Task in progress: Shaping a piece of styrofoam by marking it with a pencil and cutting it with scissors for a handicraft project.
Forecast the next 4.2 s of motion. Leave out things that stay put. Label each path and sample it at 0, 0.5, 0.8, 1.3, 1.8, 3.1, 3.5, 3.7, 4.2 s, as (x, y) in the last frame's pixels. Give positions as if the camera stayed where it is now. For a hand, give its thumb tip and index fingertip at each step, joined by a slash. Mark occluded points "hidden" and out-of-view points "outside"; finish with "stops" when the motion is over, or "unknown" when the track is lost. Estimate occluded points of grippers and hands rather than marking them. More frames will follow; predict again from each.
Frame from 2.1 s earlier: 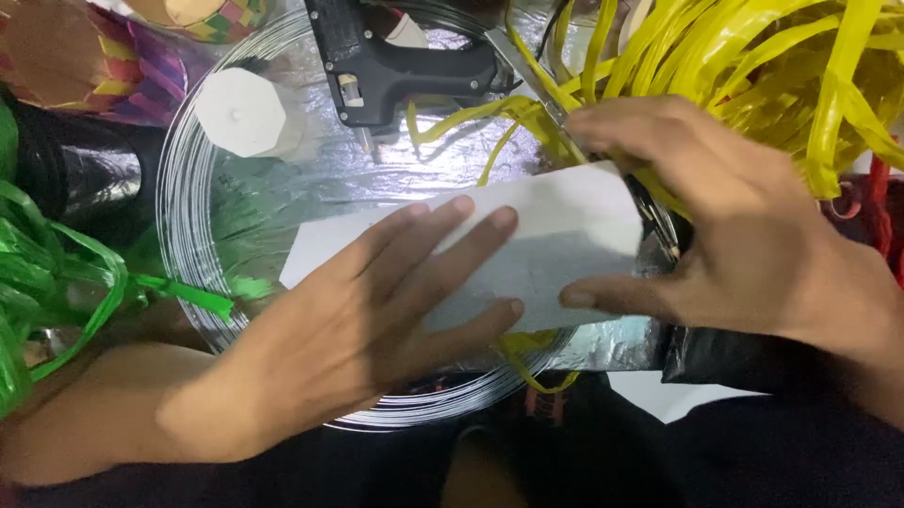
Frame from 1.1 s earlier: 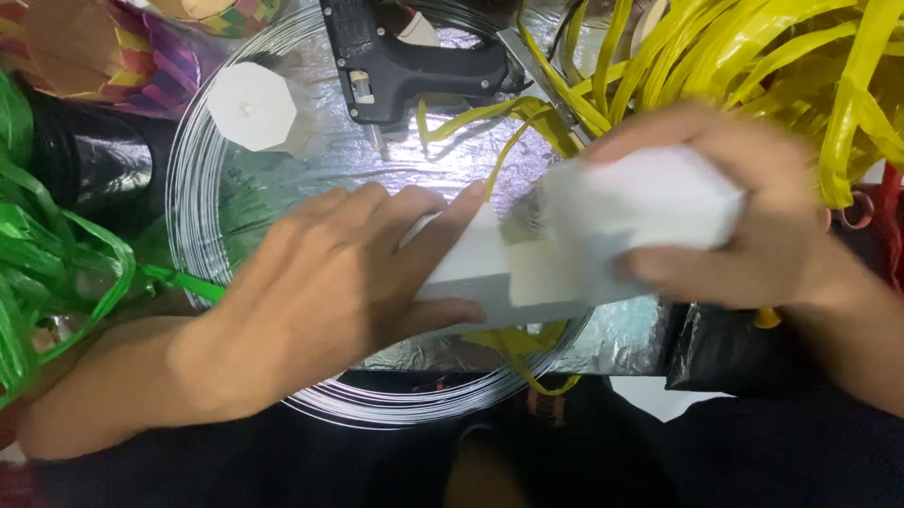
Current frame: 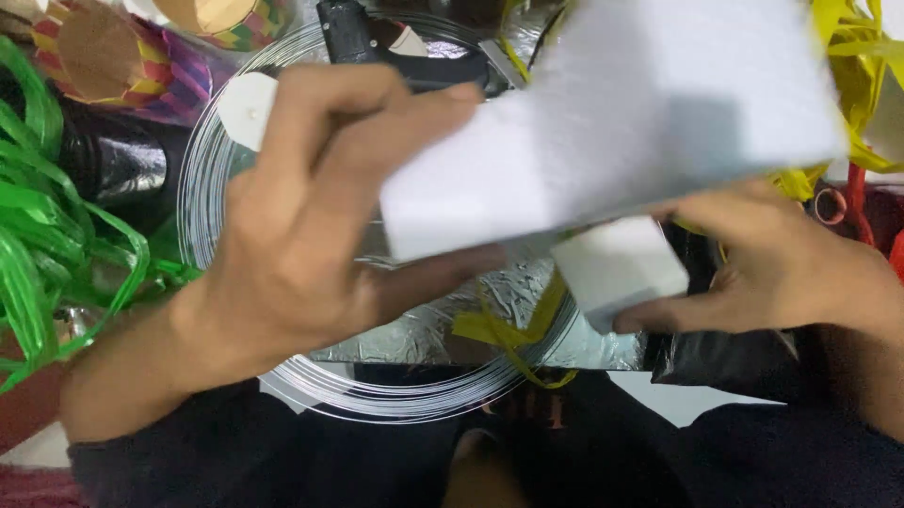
large white styrofoam slab: (621, 127) (836, 56) (751, 34) (630, 4) (630, 4) hidden hidden hidden hidden
small square styrofoam block: (621, 268) (610, 316) (611, 304) (678, 217) (444, 254) (421, 206) (421, 206) (421, 206) (441, 227)
octagonal white styrofoam piece: (250, 110) (250, 110) (250, 110) (250, 110) (250, 110) (280, 135) (359, 228) (407, 207) (409, 208)
left hand: (508, 243)/(445, 102) (803, 103)/outside unknown
right hand: (630, 333)/(605, 221) (620, 366)/(578, 274) (616, 352)/(582, 276) (620, 228)/(656, 147) (524, 197)/(487, 182) (668, 253)/(676, 235) (654, 238)/(662, 228) (653, 242)/(662, 224) (664, 275)/(626, 266)

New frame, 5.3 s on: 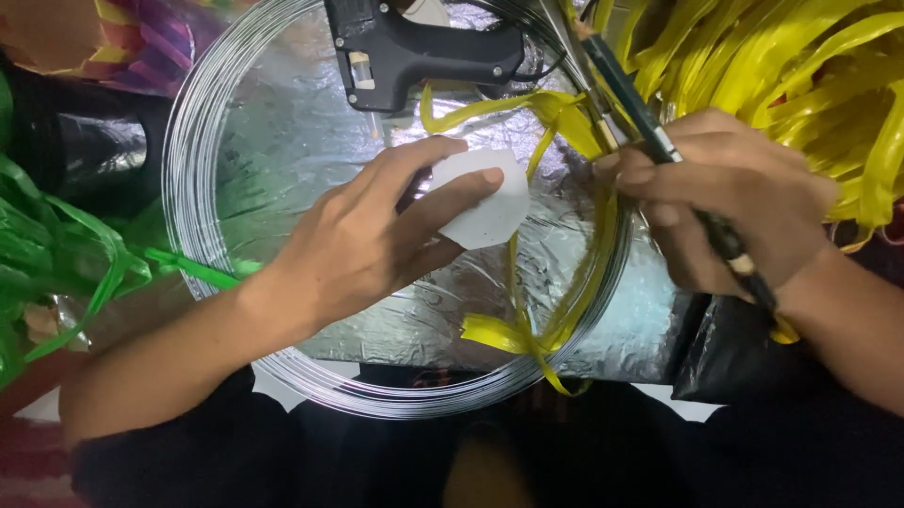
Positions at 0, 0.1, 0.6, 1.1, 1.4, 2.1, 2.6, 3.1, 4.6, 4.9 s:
octagonal white styrofoam piece: (479, 199) (480, 199) (518, 181) (530, 185) (530, 188) (524, 184) (513, 181) stops
dark green pencil: (675, 167) (680, 169) (672, 139) (625, 132) (611, 135) (606, 131) (749, 142) (772, 185) (717, 240) (720, 237)
left hand: (457, 231)/(482, 176) (460, 236)/(482, 173) (489, 209)/(532, 162) (510, 214)/(511, 125) (527, 226)/(505, 127) (521, 215)/(509, 128) (481, 210)/(524, 153) (483, 206)/(520, 154) (478, 217)/(518, 155) (484, 211)/(520, 155)
right hand: (640, 196)/(631, 195) (640, 196)/(635, 192) (603, 191)/(629, 170) (548, 245)/(580, 150) (556, 236)/(584, 167) (549, 234)/(572, 161) (783, 206)/(707, 140) (754, 205)/(751, 178) (589, 232)/(583, 239) (587, 232)/(579, 235)

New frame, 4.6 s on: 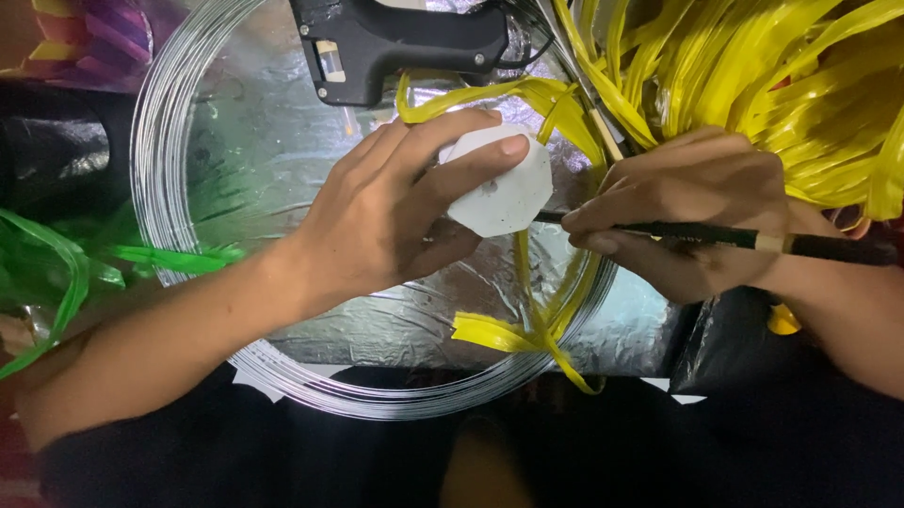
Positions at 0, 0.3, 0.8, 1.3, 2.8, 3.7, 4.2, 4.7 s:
dark green pencil: (718, 236) (721, 233) (663, 222) (581, 185) (718, 154) (732, 205) (734, 190) (727, 221)
right hand: (582, 230)/(575, 239) (580, 232)/(571, 236) (583, 246)/(593, 263) (534, 220)/(599, 232) (559, 218)/(568, 192) (564, 242)/(567, 209) (567, 223)/(578, 196) (575, 244)/(584, 229)

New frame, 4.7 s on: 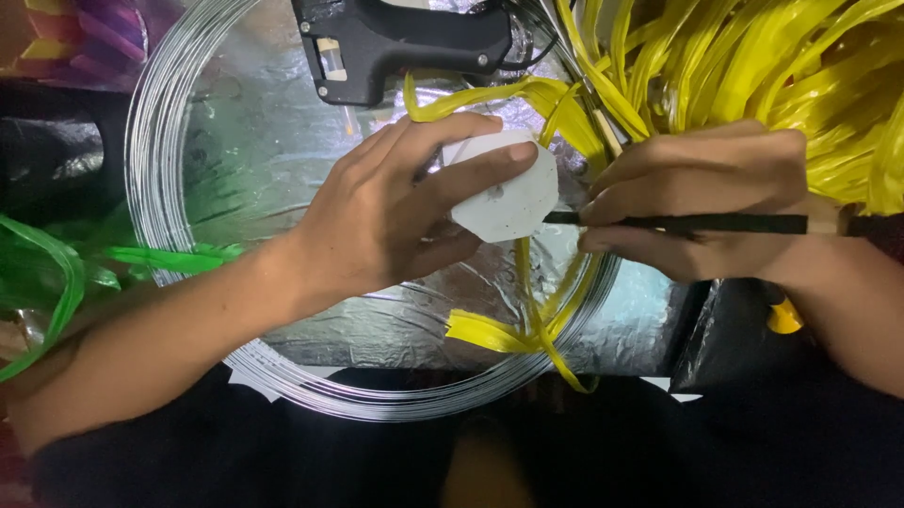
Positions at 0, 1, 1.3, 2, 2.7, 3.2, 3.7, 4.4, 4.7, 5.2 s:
octagonal white styrofoam piece: (503, 186) (501, 189) (473, 223) (468, 232) (468, 232) (468, 234) (469, 234) (475, 243) stops
dark green pencil: (734, 223) (748, 179) (742, 194) (686, 241) (707, 209) (718, 197) (712, 192) (692, 169) (689, 159) (697, 136)
left hand: (469, 222)/(510, 158) (469, 217)/(512, 157) (477, 294)/(506, 202) (445, 278)/(502, 219) (448, 282)/(503, 218) (432, 276)/(502, 226) (432, 278)/(503, 228) (438, 282)/(511, 241) stops
right hand: (581, 246)/(589, 231) (583, 201)/(598, 181) (588, 223)/(599, 209) (557, 275)/(544, 257) (569, 250)/(566, 226) (572, 227)/(578, 212) (570, 236)/(569, 221) (561, 230)/(554, 214) (563, 231)/(557, 204) (564, 205)/(564, 188)

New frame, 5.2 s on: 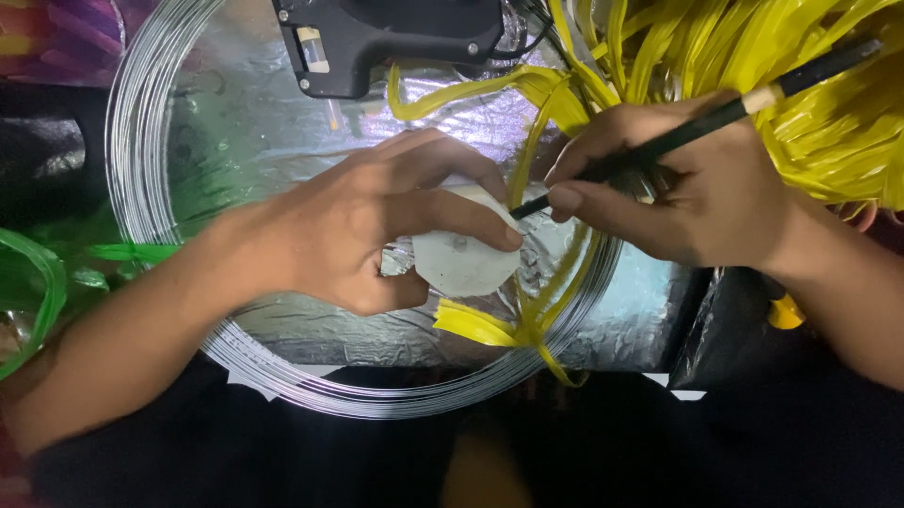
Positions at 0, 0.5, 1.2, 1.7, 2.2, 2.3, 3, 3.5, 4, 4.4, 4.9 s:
small square styrofoam block: hidden (463, 182) (460, 179) (499, 206) (480, 153) (480, 150) (448, 159) (457, 153) (446, 151) stops
octagonal white styrofoam piece: (466, 241) (467, 243) (467, 244) (464, 245) (468, 214) stops
dark green pencil: (696, 128) (698, 157) (730, 132) (733, 161) (751, 156) (773, 162) (651, 322) (648, 301) (644, 296) (642, 296) (662, 290)
left hand: (426, 278)/(500, 243) (426, 274)/(498, 242) (423, 284)/(503, 237) (441, 293)/(495, 177) (474, 282)/(454, 123) (401, 246)/(448, 98) (446, 260)/(449, 128) (460, 261)/(441, 119) (436, 205)/(498, 232) (449, 229)/(489, 237) (440, 215)/(484, 237)
right hand: (557, 202)/(557, 184) (562, 226)/(563, 203) (577, 173)/(583, 163) (575, 211)/(588, 207) (661, 157)/(657, 156) (691, 171)/(688, 168) (548, 300)/(538, 293) (534, 284)/(530, 268) (536, 287)/(529, 267) (527, 282)/(522, 263) (552, 274)/(542, 266)

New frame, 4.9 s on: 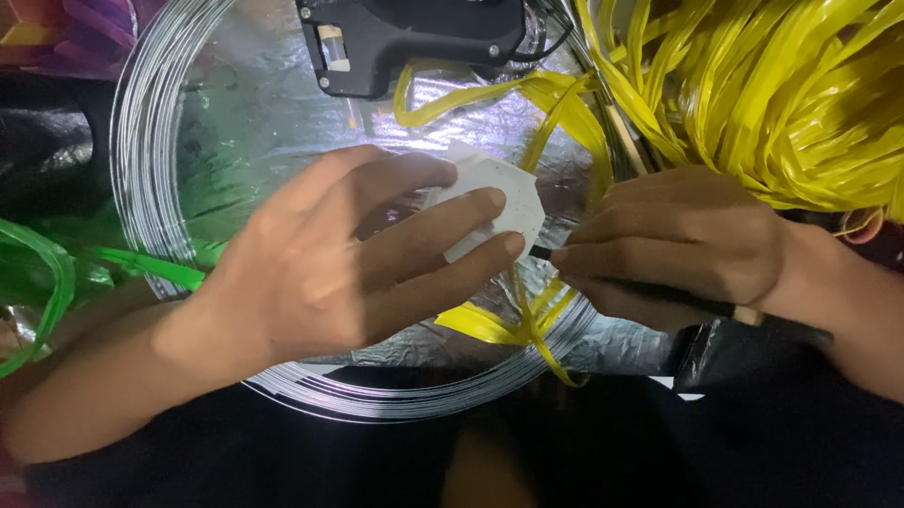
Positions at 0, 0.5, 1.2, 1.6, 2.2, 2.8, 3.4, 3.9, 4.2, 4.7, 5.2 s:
octagonal white styrofoam piece: (486, 213) (487, 212) (487, 213) (485, 213) (488, 204) (470, 206) (476, 197) stops
dark green pencil: (678, 296) (636, 331) (639, 331) (658, 328) (726, 309) (713, 324) (668, 293) (714, 220) (719, 220) (688, 256) (715, 232)
left hand: (455, 218)/(502, 241) (444, 202)/(505, 234) (439, 200)/(506, 237) (453, 214)/(504, 235) (435, 186)/(496, 227) (429, 185)/(499, 181) (457, 205)/(488, 163) (467, 221)/(487, 163) (478, 242)/(487, 165) (469, 225)/(488, 165) (461, 217)/(485, 167)
right hand: (566, 279)/(557, 270) (548, 309)/(535, 290) (541, 293)/(542, 284) (556, 288)/(562, 278) (624, 258)/(620, 275) (598, 289)/(599, 293) (558, 270)/(548, 257) (561, 237)/(567, 216) (569, 218)/(579, 211) (551, 256)/(541, 231) (570, 225)/(583, 225)

